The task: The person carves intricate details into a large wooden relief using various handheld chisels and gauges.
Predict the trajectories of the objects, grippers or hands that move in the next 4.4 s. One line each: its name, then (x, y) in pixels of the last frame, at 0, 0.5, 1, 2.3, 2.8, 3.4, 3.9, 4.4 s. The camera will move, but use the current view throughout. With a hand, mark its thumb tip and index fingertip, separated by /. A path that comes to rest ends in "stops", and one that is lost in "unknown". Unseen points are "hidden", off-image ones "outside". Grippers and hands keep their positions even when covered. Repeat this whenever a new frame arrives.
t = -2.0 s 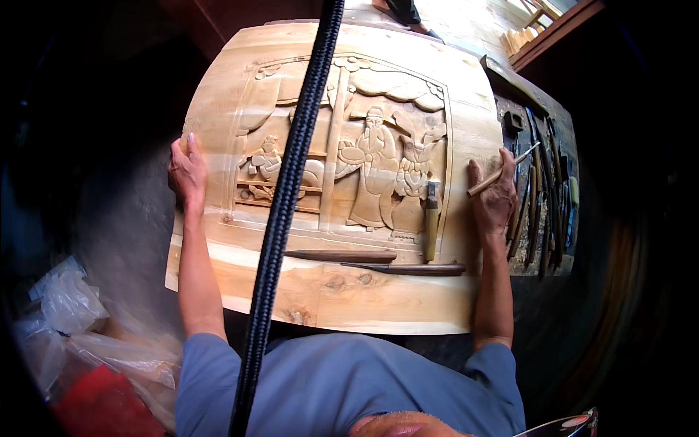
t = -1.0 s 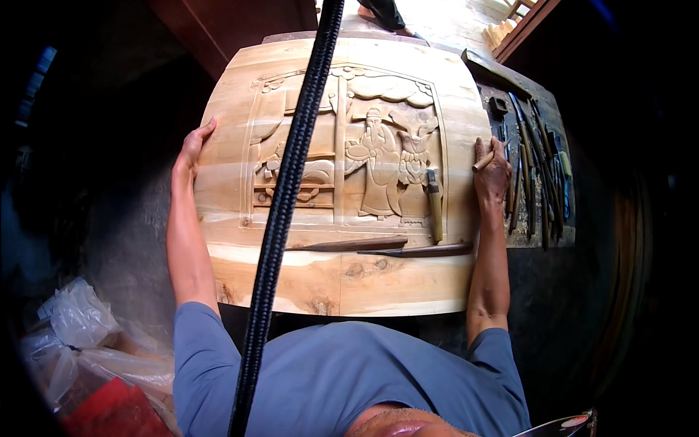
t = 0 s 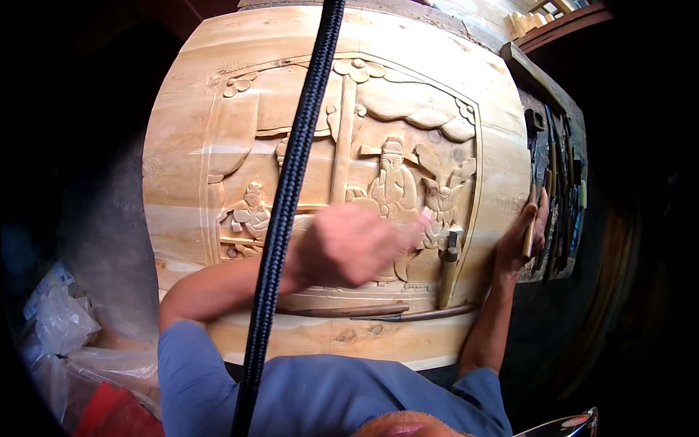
narrow chisel with brown wooden handle: (532, 219) (457, 218) (454, 217) (459, 210) (458, 208) (462, 207) (462, 212) (466, 214)
left hand: (392, 232)/(422, 216) (409, 220)/(444, 180) (418, 217)/(437, 182) (418, 209)/(430, 184) (419, 209)/(428, 186) (431, 204)/(426, 189) (424, 201)/(421, 183) (417, 207)/(429, 180)
right hand: (536, 203)/(544, 191) (483, 243)/(464, 214) (464, 237)/(450, 203) (466, 216)/(456, 195) (465, 212)/(456, 191) (466, 206)/(455, 189) (457, 210)/(449, 189) (459, 216)/(452, 196)

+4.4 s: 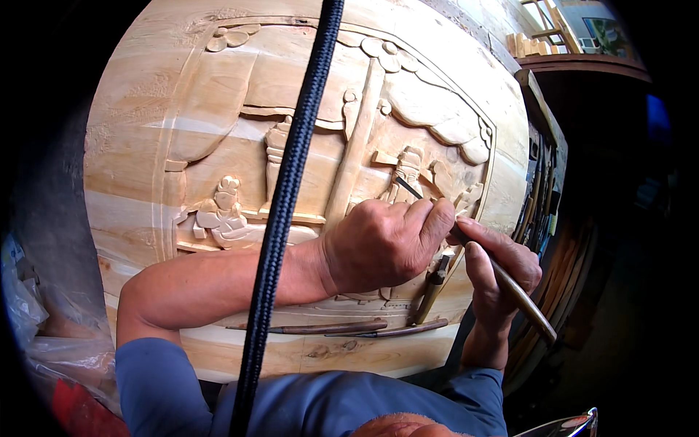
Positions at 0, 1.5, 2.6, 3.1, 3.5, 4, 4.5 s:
narrow chisel with brown wooden handle: (475, 247) (473, 242) (478, 255) (474, 266) (460, 264) stops
left hand: (422, 228)/(443, 203) (421, 222)/(438, 197) (422, 228)/(440, 201) (423, 239)/(444, 213) (418, 242)/(437, 220) (420, 235)/(432, 215) (422, 234)/(432, 215)
right hand: (466, 246)/(463, 224) (456, 239)/(458, 218) (459, 245)/(460, 221) (459, 258)/(461, 235) (449, 264)/(453, 242) (446, 258)/(452, 237) (447, 256)/(452, 236)

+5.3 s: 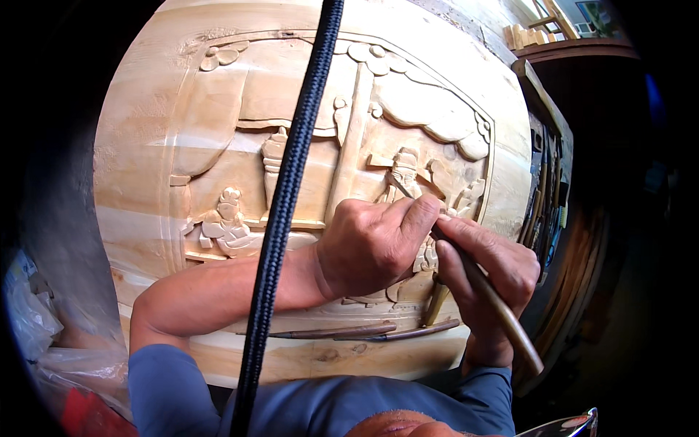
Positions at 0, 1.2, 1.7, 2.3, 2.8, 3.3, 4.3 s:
narrow chisel with brown wooden handle: (464, 260) (464, 255) (507, 278) (308, 164) (301, 102) (344, 66) (358, 60)
left hand: (419, 225)/(428, 206) (413, 249)/(458, 218) (429, 247)/(454, 218) (306, 282)/(313, 150) (334, 189)/(313, 115) (380, 193)/(350, 120) (359, 204)/(339, 139)
right hand: (439, 242)/(445, 223) (474, 268)/(453, 237) (496, 279)/(495, 251) (245, 173)/(307, 174) (248, 83)/(274, 92) (302, 44)/(318, 26) (336, 44)/(351, 30)

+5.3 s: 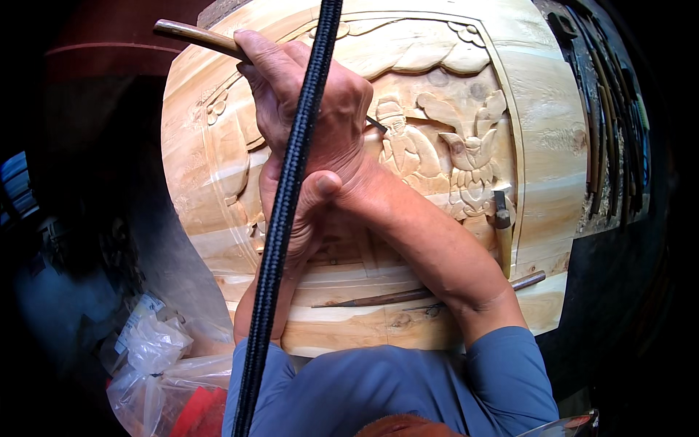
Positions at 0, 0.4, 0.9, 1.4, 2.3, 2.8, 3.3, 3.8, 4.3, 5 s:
narrow chisel with brown wooden handle: (273, 66) (277, 65) (277, 70) (276, 69) outside (494, 192) (489, 180) stops
left hand: (333, 180)/(324, 123) (333, 182)/(324, 123) (333, 178)/(325, 120) (330, 178)/(326, 120) (376, 202)/(364, 151) (441, 189)/(463, 139) (439, 172)/(445, 140) stops
right hand: (255, 69)/(247, 35) (256, 69)/(250, 33) (266, 74)/(253, 55) (254, 72)/(250, 40) unknown

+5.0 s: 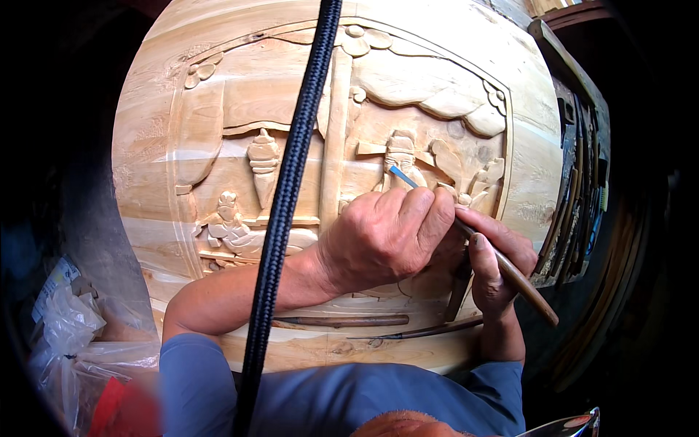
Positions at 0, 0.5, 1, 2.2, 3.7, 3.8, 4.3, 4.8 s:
narrow chisel with brown wooden handle: (473, 236) (473, 236) (474, 236) (473, 234) (462, 261) stops
left hand: (423, 213)/(441, 190) (424, 215)/(440, 191) (425, 214)/(442, 189) (423, 215)/(442, 189) (415, 226)/(430, 201) (416, 228)/(430, 202) (417, 223)/(429, 201) (421, 232)/(434, 209)
right hand: (472, 235)/(461, 207) (473, 237)/(462, 207) (471, 237)/(460, 207) (470, 235)/(460, 206) (452, 258)/(450, 228) (451, 258)/(449, 229) (450, 252)/(450, 227) (454, 265)/(455, 234)

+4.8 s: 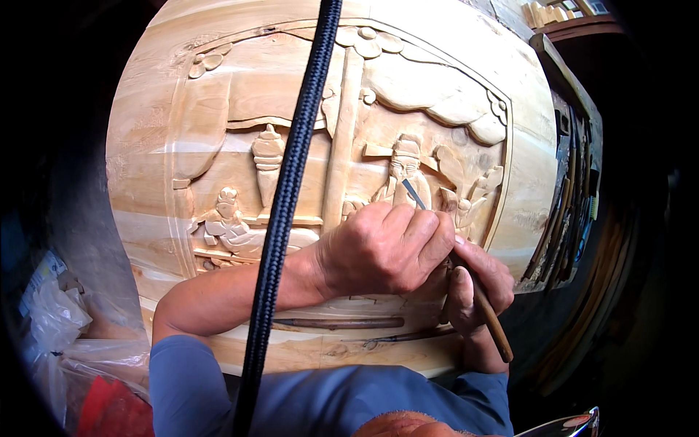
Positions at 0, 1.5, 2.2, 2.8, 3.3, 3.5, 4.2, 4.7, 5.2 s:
narrow chisel with brown wooden handle: (461, 267) (458, 268) (458, 265) (460, 266) (461, 266) (462, 266) (542, 265) (470, 263) (472, 255)
left hand: (421, 236)/(435, 214) (417, 231)/(433, 210) (416, 223)/(431, 203) (420, 226)/(430, 207) (411, 224)/(435, 204) (412, 224)/(436, 203) (421, 224)/(431, 209) (417, 228)/(453, 202) (412, 229)/(454, 200)
right hand: (453, 268)/(455, 238) (444, 261)/(448, 235) (440, 256)/(443, 229) (446, 256)/(448, 229) (446, 257)/(449, 227) (444, 256)/(448, 226) (564, 271)/(536, 243) (460, 270)/(465, 233) (467, 265)/(461, 230)

